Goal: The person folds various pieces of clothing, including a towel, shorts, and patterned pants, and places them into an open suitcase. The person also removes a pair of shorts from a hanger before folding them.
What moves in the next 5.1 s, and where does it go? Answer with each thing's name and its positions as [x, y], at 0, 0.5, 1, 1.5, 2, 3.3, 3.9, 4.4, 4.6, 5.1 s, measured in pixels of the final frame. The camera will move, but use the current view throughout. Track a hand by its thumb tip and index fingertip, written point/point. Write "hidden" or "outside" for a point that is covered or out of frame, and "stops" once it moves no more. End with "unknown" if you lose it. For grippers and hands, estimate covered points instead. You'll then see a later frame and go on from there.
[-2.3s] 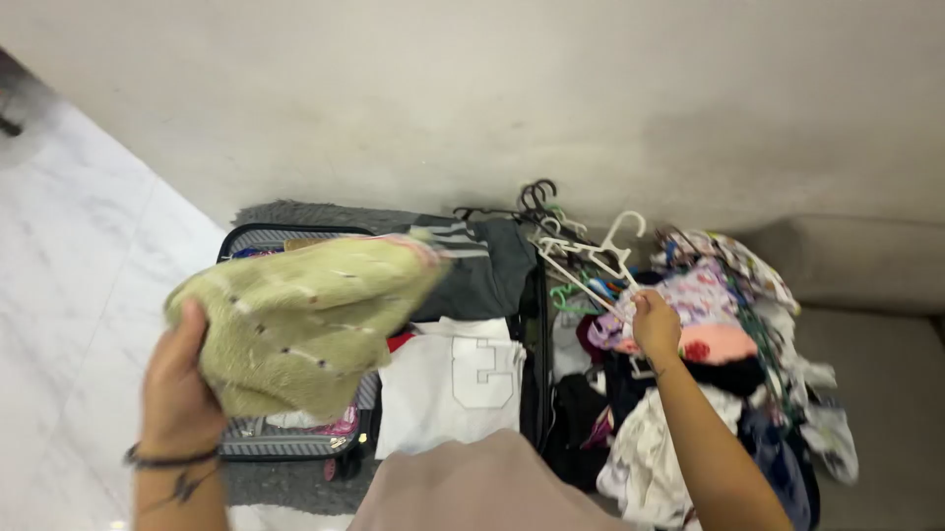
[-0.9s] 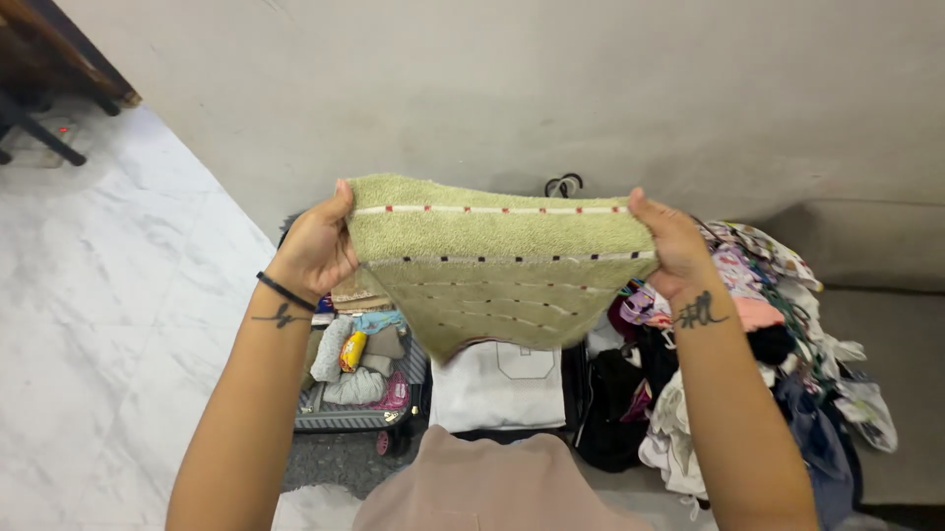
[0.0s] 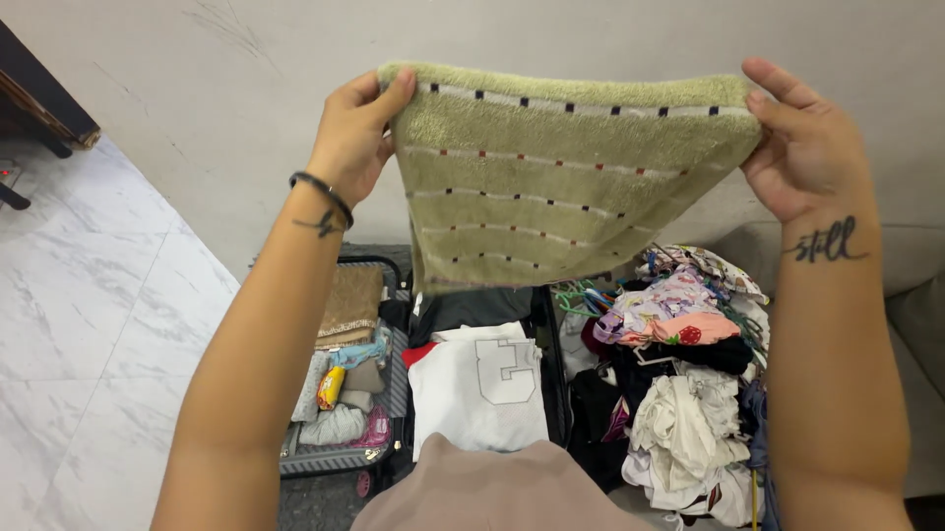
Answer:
green striped towel: [554, 170] [574, 154] [588, 141] [421, 218] [372, 300] [449, 152] [504, 273] [453, 323] [445, 314] [376, 397]
left hand: [405, 74]/[420, 81] [449, 73]/[444, 41] [488, 90]/[480, 77] [318, 116]/[308, 116] [408, 210]/[430, 209] [290, 101]/[280, 86] [440, 155]/[430, 152] [422, 324]/[405, 327] [382, 321]/[355, 322] [298, 380]/[333, 380]
right hand: [760, 94]/[750, 68] [746, 76]/[740, 29] [750, 68]/[766, 28] [573, 254]/[568, 229] [420, 266]/[445, 194] [597, 38]/[599, 45] [480, 141]/[475, 140] [489, 361]/[479, 327] [458, 325]/[466, 277] [373, 378]/[378, 364]

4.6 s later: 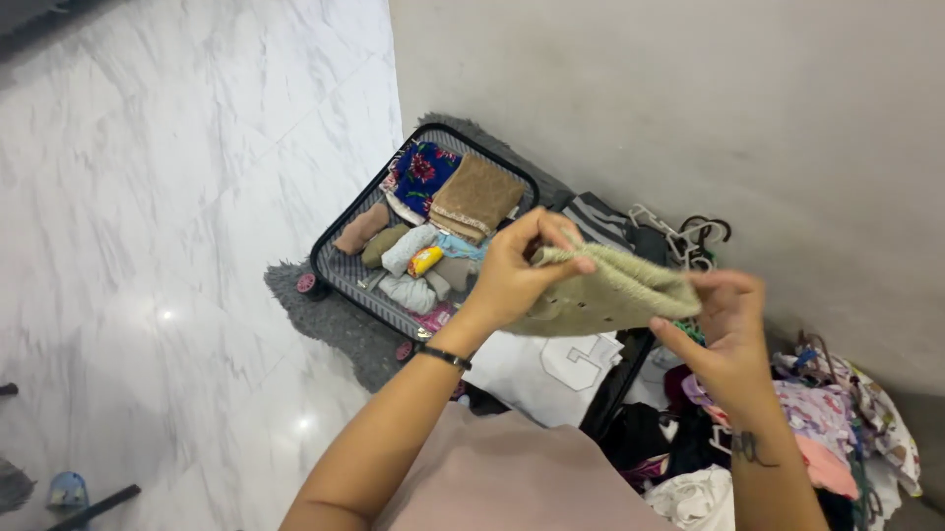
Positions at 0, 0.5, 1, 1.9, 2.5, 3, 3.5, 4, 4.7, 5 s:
green striped towel: [605, 292] [475, 309] [457, 299] [486, 200] stops
dark green clip hanger: [884, 480] [884, 480] [884, 480] [884, 480] [884, 480] [884, 480] [884, 480] [884, 480] outside outside
pink strawberry-print pants: [827, 468] [827, 468] [827, 468] [827, 468] [827, 468] [827, 468] outside [906, 460] [844, 417] [790, 439]
small black garment: [814, 506] [814, 506] [814, 506] [814, 506] [814, 506] [814, 506] [814, 506] [825, 503] [841, 497] [779, 529]
pale lilac patterned garment: [809, 413] [809, 413] [809, 413] [809, 413] [809, 413] [834, 431] outside [817, 408] [840, 441] [814, 478]
pale lilac patterned garment: hidden hidden hidden hidden hidden hidden hidden hidden [938, 407] [859, 416]
left hand: [591, 273]/[563, 258] [442, 263]/[463, 279] [414, 299]/[421, 277] [405, 244]/[417, 234] [557, 307]/[569, 288] [572, 360]/[579, 337] [741, 376]/[755, 353] [784, 406]/[782, 409] [754, 428]/[778, 416] [707, 382]/[709, 365]
right hand: [659, 325]/[696, 282] [502, 303]/[508, 292] [469, 337]/[472, 314] [469, 326]/[473, 319] [726, 458]/[732, 449] [719, 428]/[723, 417] outside [837, 428]/[851, 412] outside outside

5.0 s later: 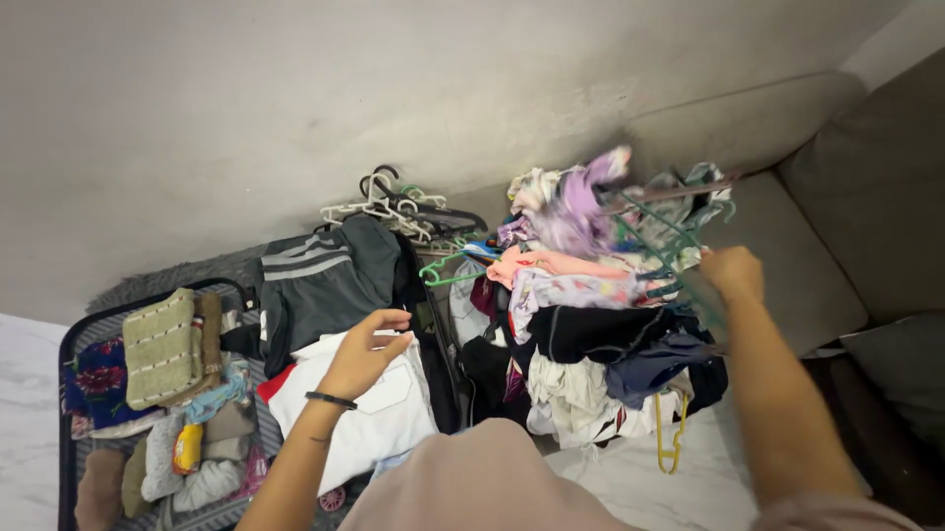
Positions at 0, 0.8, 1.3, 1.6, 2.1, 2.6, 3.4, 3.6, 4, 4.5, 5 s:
dark green clip hanger: [672, 243] [774, 76] [447, 149] [301, 157] [201, 229] [122, 264] [29, 254] outside outside outside [6, 192]
navy top with white trim: [657, 366] [700, 332] [577, 327] [471, 338] [419, 381] [380, 416] [333, 424] [303, 426] [268, 431] [254, 428] [224, 457]
pink strawberry-print pants: [554, 265] [669, 168] [429, 346] [244, 436] [144, 517] outside outside outside stops
small black garment: [598, 330] [733, 235] [547, 281] [445, 314] [406, 340] [377, 358] [356, 351] [311, 353] [236, 341] [237, 375] [237, 375]
purple cartoon-print garment: [579, 199] [584, 101] [364, 253] [278, 278] [352, 322] stops
pale lilac patterned garment: [569, 291] [655, 214] [437, 298] [337, 313] [303, 338] [274, 348] [244, 475] stops
pale lilac patterned garment: [554, 221] [520, 215] hidden hidden hidden hidden hidden hidden hidden hidden hidden
left hand: [409, 339]/[407, 317] [359, 295]/[361, 276] [260, 268]/[232, 204] [52, 246]/outside [47, 302]/[63, 236] [97, 370]/[117, 296] [142, 358]/[158, 314] [105, 345]/[107, 282] [96, 335]/[101, 307] [200, 352]/[217, 298] [215, 343]/[213, 285]
right hand: [700, 250]/[713, 256] [768, 139]/[763, 160] [524, 144]/[537, 157] [337, 156]/[368, 174] [243, 264]/[272, 272] [161, 333]/[207, 343] [50, 339]/[108, 352] outside/[38, 325] outside outside outside

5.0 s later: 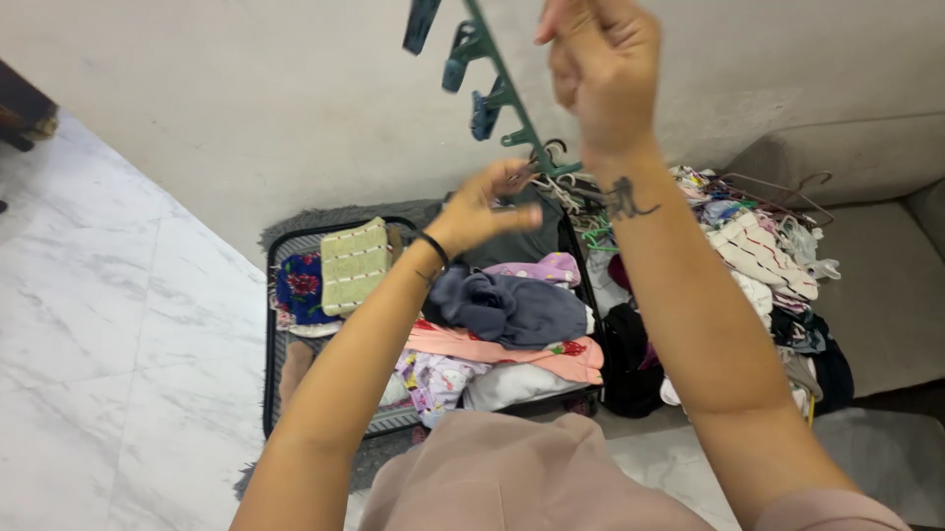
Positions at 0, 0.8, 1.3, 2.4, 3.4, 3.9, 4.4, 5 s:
dark green clip hanger: [495, 66] [524, 185] stops
navy top with white trim: [509, 307] [482, 327] [511, 283] [475, 289] [492, 194] [453, 183] [473, 25] [489, 207]
left hand: [532, 213]/[528, 175] [401, 342]/[393, 343] [444, 257]/[430, 257] [450, 284]/[475, 277] [408, 166]/[431, 148] [361, 75]/[392, 62] unknown
right hand: outside/[549, 41] [682, 179]/[682, 181] [542, 223]/[535, 205] [491, 254]/[466, 266] [583, 177]/[572, 171] [633, 53]/[630, 72] [607, 68]/[629, 31] [583, 214]/[581, 179]

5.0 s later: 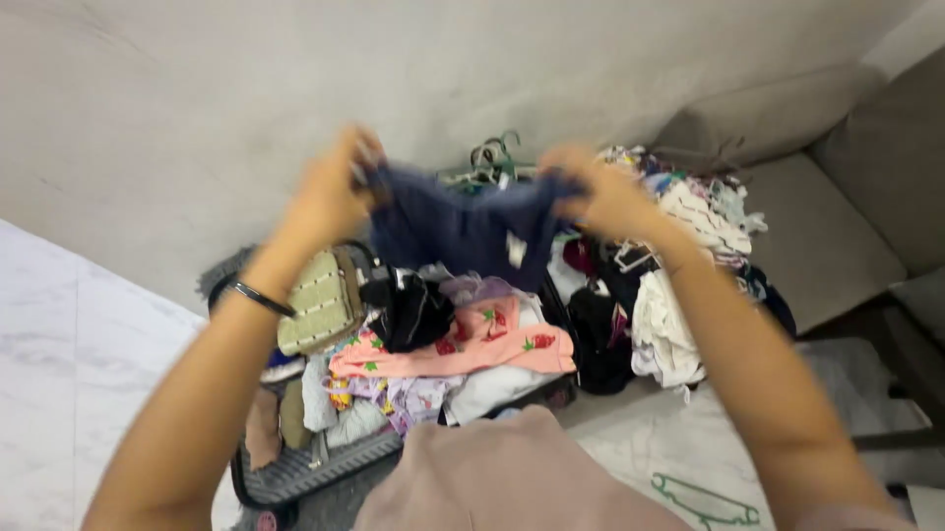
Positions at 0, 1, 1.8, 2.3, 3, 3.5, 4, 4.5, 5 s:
navy top with white trim: [465, 224] [415, 183] [405, 191] [398, 192] [430, 220] [447, 119] [508, 210] [578, 240] [484, 279]
left hand: [382, 197]/[376, 165] [289, 79]/[281, 59] [329, 104]/[311, 48] [283, 110]/[274, 90] [446, 58]/[422, 52] [411, 186]/[381, 163] [474, 257]/[444, 233] [520, 311]/[524, 275] [438, 282]/[431, 275]
right hand: [554, 213]/[547, 179] [563, 76]/[560, 63] [507, 104]/[497, 56] [553, 107]/[546, 95] [479, 45]/[447, 9] [445, 65]/[438, 64] [507, 117]/[500, 98] [593, 130]/[572, 121] [509, 241]/[497, 246]

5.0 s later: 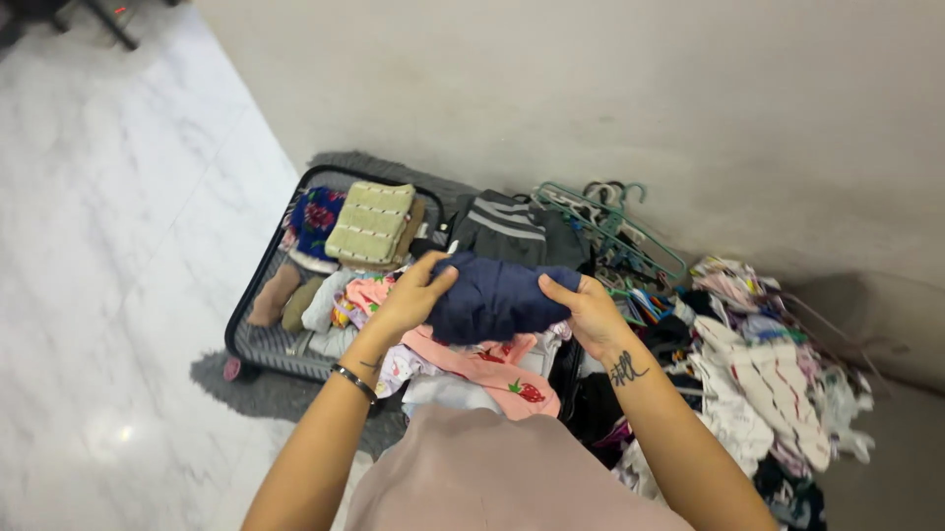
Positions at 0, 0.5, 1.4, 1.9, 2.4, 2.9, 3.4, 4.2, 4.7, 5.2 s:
navy top with white trim: [499, 298] [479, 300] [501, 274] [508, 376] [493, 334] [508, 336] [490, 338] [296, 345] [237, 321] [274, 306]
small black garment: [430, 283] [430, 283] [430, 283] [430, 283] [430, 283] [430, 283] [430, 283] [430, 283] [430, 283] [411, 280]
left hand: [456, 273]/[456, 263] [431, 307]/[418, 305] [479, 356]/[482, 329] [477, 426]/[483, 413] [438, 349]/[431, 336] [444, 387]/[441, 381] [447, 343]/[468, 382] [281, 347]/[265, 338] [214, 312]/[228, 316] [233, 274]/[233, 269]
right hand: [544, 280]/[533, 277] [527, 299]/[519, 246] [548, 343]/[544, 319] [550, 433]/[550, 421] [531, 323]/[542, 314] [530, 343]/[542, 344] [495, 357]/[484, 347] [332, 377]/[341, 351] [429, 370]/[429, 361] [411, 301]/[408, 273]

